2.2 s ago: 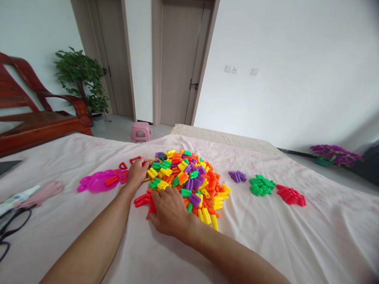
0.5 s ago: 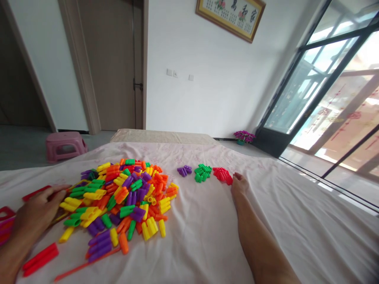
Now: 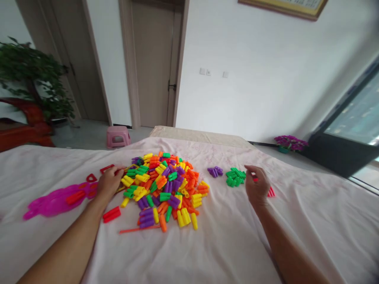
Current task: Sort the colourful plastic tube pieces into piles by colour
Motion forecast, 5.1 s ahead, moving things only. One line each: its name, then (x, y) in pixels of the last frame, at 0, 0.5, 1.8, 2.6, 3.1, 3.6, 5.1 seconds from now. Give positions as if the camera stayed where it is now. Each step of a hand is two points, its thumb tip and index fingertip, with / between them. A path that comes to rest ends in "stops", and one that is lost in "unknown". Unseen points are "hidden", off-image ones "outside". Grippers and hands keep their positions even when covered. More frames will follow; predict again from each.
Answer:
red tube piece: (111, 215) (111, 215) (266, 187) hidden hidden hidden hidden
heap of mixed-colour tube pieces: (163, 188) (163, 188) (163, 188) (161, 191) (148, 203) (141, 204) (146, 202)
left hand: (123, 170)/(125, 168) (125, 170)/(128, 167) (124, 172)/(126, 170) (125, 182)/(127, 174) (116, 181)/(123, 173) (120, 182)/(126, 175) (123, 182)/(124, 177)
right hand: (248, 173)/(244, 168) (126, 216)/(117, 214) (270, 189)/(274, 185) (197, 176)/(197, 171) (183, 177)/(176, 178) (168, 194)/(165, 188) (222, 185)/(217, 187)

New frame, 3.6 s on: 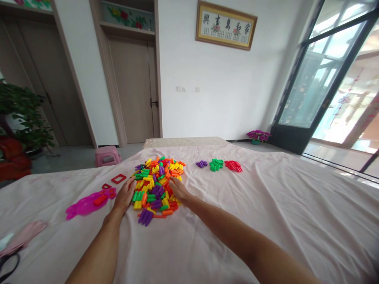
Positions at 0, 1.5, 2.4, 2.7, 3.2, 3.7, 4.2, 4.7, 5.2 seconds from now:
orange tube piece: hidden hidden hidden hidden (179, 169) (209, 169) (205, 172) stops
right hand: (171, 180)/(168, 178) (207, 169)/(204, 173) (194, 182)/(190, 181) (181, 179)/(174, 174) (179, 172)/(177, 168) (213, 170)/(209, 170) (208, 179)/(204, 168) (203, 178)/(202, 171) (193, 174)/(188, 170)

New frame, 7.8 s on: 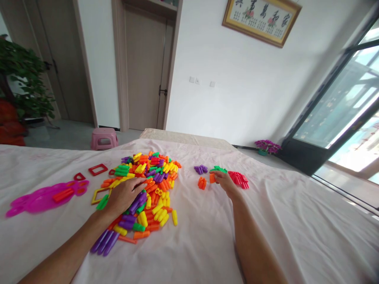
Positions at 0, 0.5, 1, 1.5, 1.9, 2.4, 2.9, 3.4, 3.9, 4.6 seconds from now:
orange tube piece: (213, 178) (209, 186) (209, 186) hidden hidden hidden hidden hidden hidden hidden
orange tube piece: hidden hidden (169, 183) (203, 180) (202, 180) (197, 181) (199, 183) (202, 183) stops
orange tube piece: hidden hidden hidden hidden hidden hidden hidden (170, 182) (180, 179) hidden
left hand: (146, 183)/(147, 181) (149, 181)/(151, 179) (155, 185)/(154, 185) (115, 170)/(117, 168) (112, 176)/(114, 175) stops
right hand: (215, 177)/(210, 173) (204, 172)/(201, 168) (172, 183)/(169, 179) (201, 180)/(199, 173) (198, 178)/(200, 173) (191, 184)/(194, 173) (199, 187)/(197, 181) (179, 189)/(170, 180) (181, 182)/(179, 176) unknown

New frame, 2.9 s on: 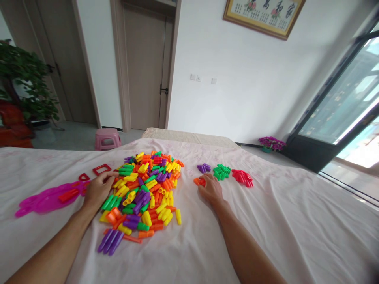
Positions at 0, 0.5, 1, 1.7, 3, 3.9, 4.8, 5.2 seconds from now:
orange tube piece: hidden (173, 181) (183, 179) hidden (213, 181) (213, 181) (213, 181) hidden
orange tube piece: hidden hidden hidden hidden (186, 181) (196, 183) stops
orange tube piece: hidden hidden hidden hidden hidden hidden (169, 177) (209, 180)
right hand: (202, 186)/(200, 179) (183, 188)/(173, 179) (185, 181)/(182, 175) unknown

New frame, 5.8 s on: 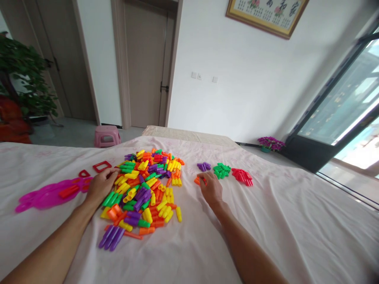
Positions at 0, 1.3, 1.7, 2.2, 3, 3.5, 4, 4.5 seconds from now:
orange tube piece: hidden (170, 182) (200, 174) (206, 180) (205, 181) hidden hidden hidden
orange tube piece: hidden hidden hidden hidden (172, 207) (169, 205) (211, 177) (212, 178)
right hand: (201, 179)/(197, 177) (174, 187)/(171, 177) (201, 178)/(202, 171) (207, 182)/(208, 177) (176, 210)/(171, 205) (174, 206)/(171, 203) (213, 178)/(206, 177) (219, 180)/(211, 174)

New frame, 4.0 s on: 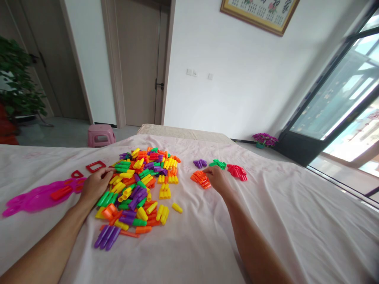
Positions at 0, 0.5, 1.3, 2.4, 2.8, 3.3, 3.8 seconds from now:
orange tube piece: (153, 222) (153, 222) (153, 222) (174, 217) (176, 191) (200, 179) (194, 180)
right hand: (209, 174)/(202, 173) (214, 176)/(207, 171) (208, 172)/(201, 167) (173, 226)/(164, 211) (178, 197)/(177, 191) (203, 182)/(198, 181) (192, 180)/(188, 178)

